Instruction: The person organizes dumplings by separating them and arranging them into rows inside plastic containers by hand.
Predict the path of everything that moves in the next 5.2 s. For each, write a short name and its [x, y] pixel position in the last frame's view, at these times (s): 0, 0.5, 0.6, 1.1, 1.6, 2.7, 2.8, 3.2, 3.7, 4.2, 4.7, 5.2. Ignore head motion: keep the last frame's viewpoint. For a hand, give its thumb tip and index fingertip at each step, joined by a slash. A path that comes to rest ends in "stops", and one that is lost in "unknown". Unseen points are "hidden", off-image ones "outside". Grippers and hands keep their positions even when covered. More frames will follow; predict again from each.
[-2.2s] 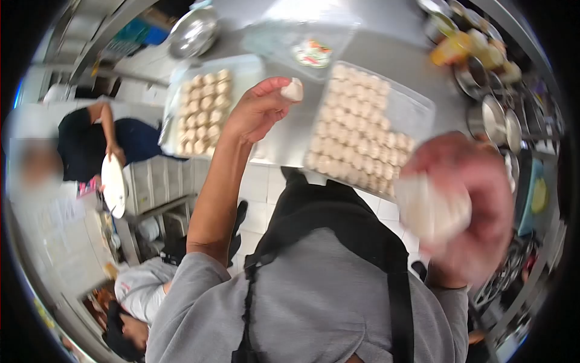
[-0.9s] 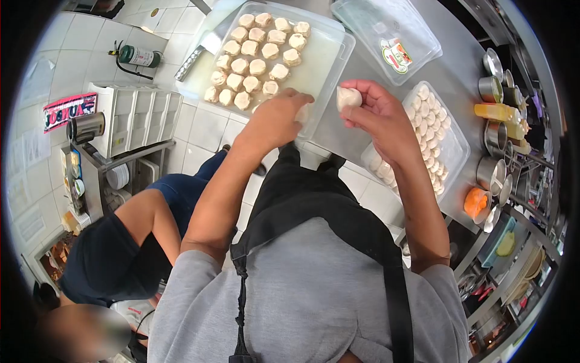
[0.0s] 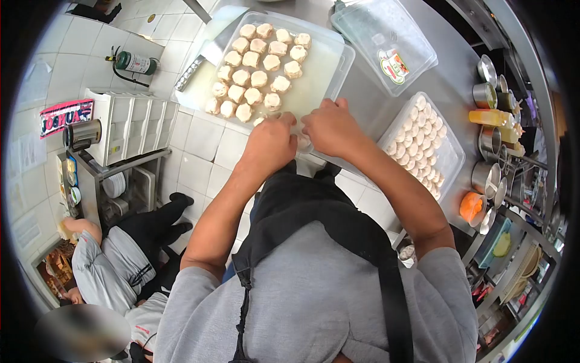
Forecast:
pale round dumpling: [304, 139] [310, 130] [311, 128] [310, 129] hidden hidden hidden hidden hidden hidden hidden hidden
pale round dumpling: hidden hidden hidden [448, 141] [448, 144] [311, 117] [313, 117] [315, 119] hidden hidden hidden hidden
pale round dumpling: hidden hidden hidden hidden hidden hidden hidden [439, 146] [445, 143] [313, 105] [320, 107] [321, 108]
left hand: [295, 138]/[292, 128] [311, 134]/[307, 121] [312, 133]/[306, 121] [315, 135]/[306, 121] [306, 130]/[303, 117] [321, 122]/[314, 105] [321, 125]/[315, 107] [319, 119]/[314, 107] [311, 115]/[309, 108] [307, 98]/[312, 96] [321, 111]/[318, 98] [318, 112]/[316, 99]
right hand: [313, 135]/[313, 129] [458, 131]/[458, 123] [447, 139]/[447, 129] [450, 149]/[451, 135] [447, 147]/[448, 143] [444, 153]/[449, 144] [435, 152]/[441, 143] [439, 145]/[440, 143] [444, 149]/[447, 139] [321, 110]/[322, 101] [438, 160]/[441, 148] [438, 161]/[441, 149]

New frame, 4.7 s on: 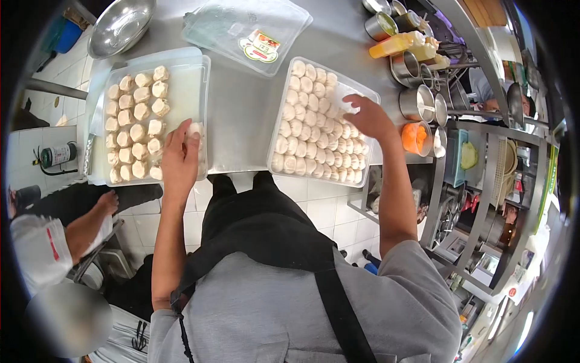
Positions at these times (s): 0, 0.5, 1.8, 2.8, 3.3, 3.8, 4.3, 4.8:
pale round dumpling: hidden [347, 110] [196, 113] stops
pale round dumpling: hidden hidden hidden [336, 91] [275, 87] [188, 104] [194, 103] [197, 103]
left hand: [194, 135]/[190, 122] [190, 137]/[187, 125] [195, 123]/[193, 109] [193, 118]/[189, 106] [186, 123]/[188, 112] [186, 118]/[180, 97] [197, 106]/[194, 96] [185, 97]/[190, 94]
right hand: [345, 115]/[345, 101] [348, 114]/[346, 101] [335, 98]/[336, 87] [347, 96]/[340, 82] [275, 95]/[275, 76] [191, 99]/[187, 95] [360, 88]/[360, 79] [340, 115]/[339, 101]

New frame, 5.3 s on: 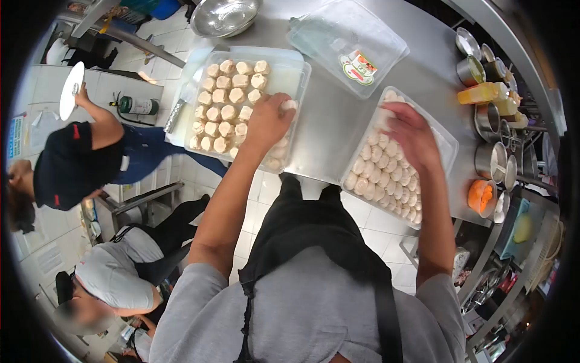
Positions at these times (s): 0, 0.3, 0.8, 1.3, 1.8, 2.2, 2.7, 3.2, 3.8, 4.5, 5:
pale round dumpling: [384, 119] [300, 88] [290, 102] [294, 97] stops
pale round dumpling: hidden hidden hidden hidden [422, 133] [330, 90] [295, 84] stops
pale round dumpling: hidden hidden hidden hidden hidden hidden hidden [408, 137] [412, 127] [299, 73] [299, 73]
left hand: [291, 112]/[286, 100] [288, 113]/[285, 100] [290, 114]/[280, 99] [296, 107]/[284, 86] [289, 96]/[285, 82] [282, 94]/[282, 87] [287, 82]/[288, 75] [294, 75]/[298, 68] [283, 74]/[287, 73] [280, 64]/[294, 71] [269, 77]/[283, 73]
right hand: [389, 120]/[382, 107] [307, 89]/[297, 77] [286, 92]/[297, 89] [375, 72]/[375, 68] [421, 137]/[424, 128] [334, 96]/[332, 84] [371, 70]/[371, 58] [403, 144]/[406, 132] [414, 137]/[412, 124] [330, 65]/[331, 53] [422, 124]/[423, 115]

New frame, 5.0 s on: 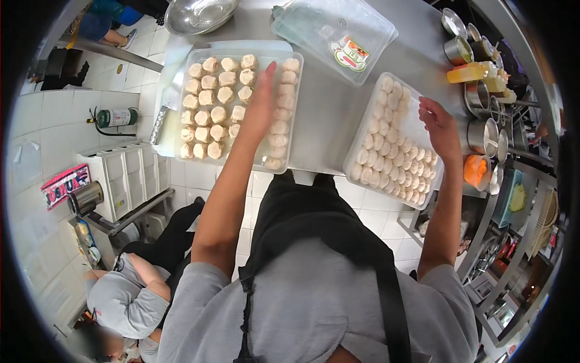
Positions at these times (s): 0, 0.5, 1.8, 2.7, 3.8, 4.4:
pale round dumpling: hidden hidden [419, 115] [252, 161] stops
pale round dumpling: hidden hidden hidden hidden [311, 122] [255, 147]
left hand: [263, 72]/[274, 67] [275, 110]/[273, 92] [232, 132]/[223, 120] [244, 164]/[248, 150] [240, 153]/[242, 139] [246, 156]/[251, 144]
right hand: [421, 110]/[421, 100] [423, 117]/[422, 105] [416, 118]/[416, 110] [363, 102]/[364, 87] [319, 133]/[313, 119] [360, 98]/[359, 83]

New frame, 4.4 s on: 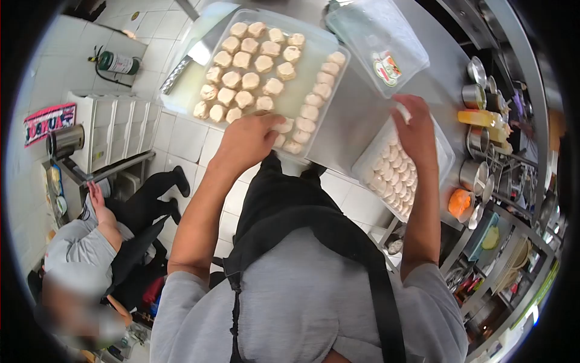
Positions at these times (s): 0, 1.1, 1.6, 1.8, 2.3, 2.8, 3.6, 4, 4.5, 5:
pale round dumpling: [284, 125] [286, 127] [279, 138] [280, 136] [282, 131] [284, 127] stops
pale round dumpling: hidden [425, 132] [285, 105] [283, 115] [290, 115] stops
pale round dumpling: hidden hidden hidden hidden hidden hidden [425, 134] [424, 140] [429, 139] [329, 97]
left hand: [273, 132]/[280, 121] [282, 123]/[286, 118] [272, 134]/[271, 104] [269, 133]/[272, 109] [292, 131]/[281, 111] [293, 130]/[281, 108] [290, 130]/[279, 110] [291, 130]/[281, 109] [290, 131]/[281, 109] [279, 128]/[271, 106]
right hand: [396, 111]/[399, 98] [432, 137]/[431, 124] [286, 108]/[293, 100] [284, 113]/[294, 115] [382, 89]/[381, 81] [418, 118]/[421, 108] [424, 144]/[428, 127] [429, 145]/[436, 136] [429, 141]/[434, 137] [328, 106]/[328, 92]

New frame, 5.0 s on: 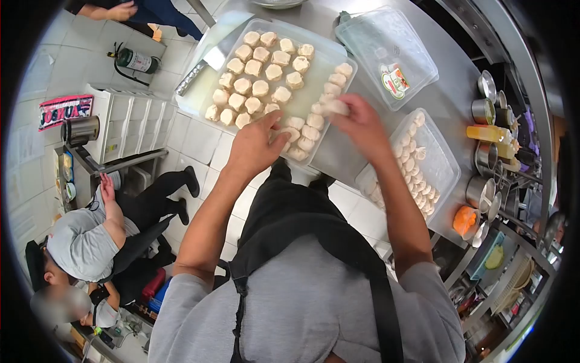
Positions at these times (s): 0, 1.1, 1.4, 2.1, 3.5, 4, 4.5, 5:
pale round dumpling: [334, 107] [304, 112] stops
pale round dumpling: [420, 153] [420, 153] [420, 152] [436, 143] [307, 99] stops
pale round dumpling: hidden hidden hidden hidden hidden [418, 146] [431, 145] [310, 85]
left hand: [285, 135]/[278, 113] [299, 124]/[307, 105] [300, 122]/[307, 102] [293, 120]/[295, 99] [291, 111]/[304, 93] stops
right hand: [332, 115]/[333, 102] [437, 159]/[442, 143] [422, 164]/[424, 146] [430, 147]/[436, 134] [422, 123]/[427, 112] [414, 149]/[418, 141] [427, 151]/[431, 141] [315, 87]/[316, 83]

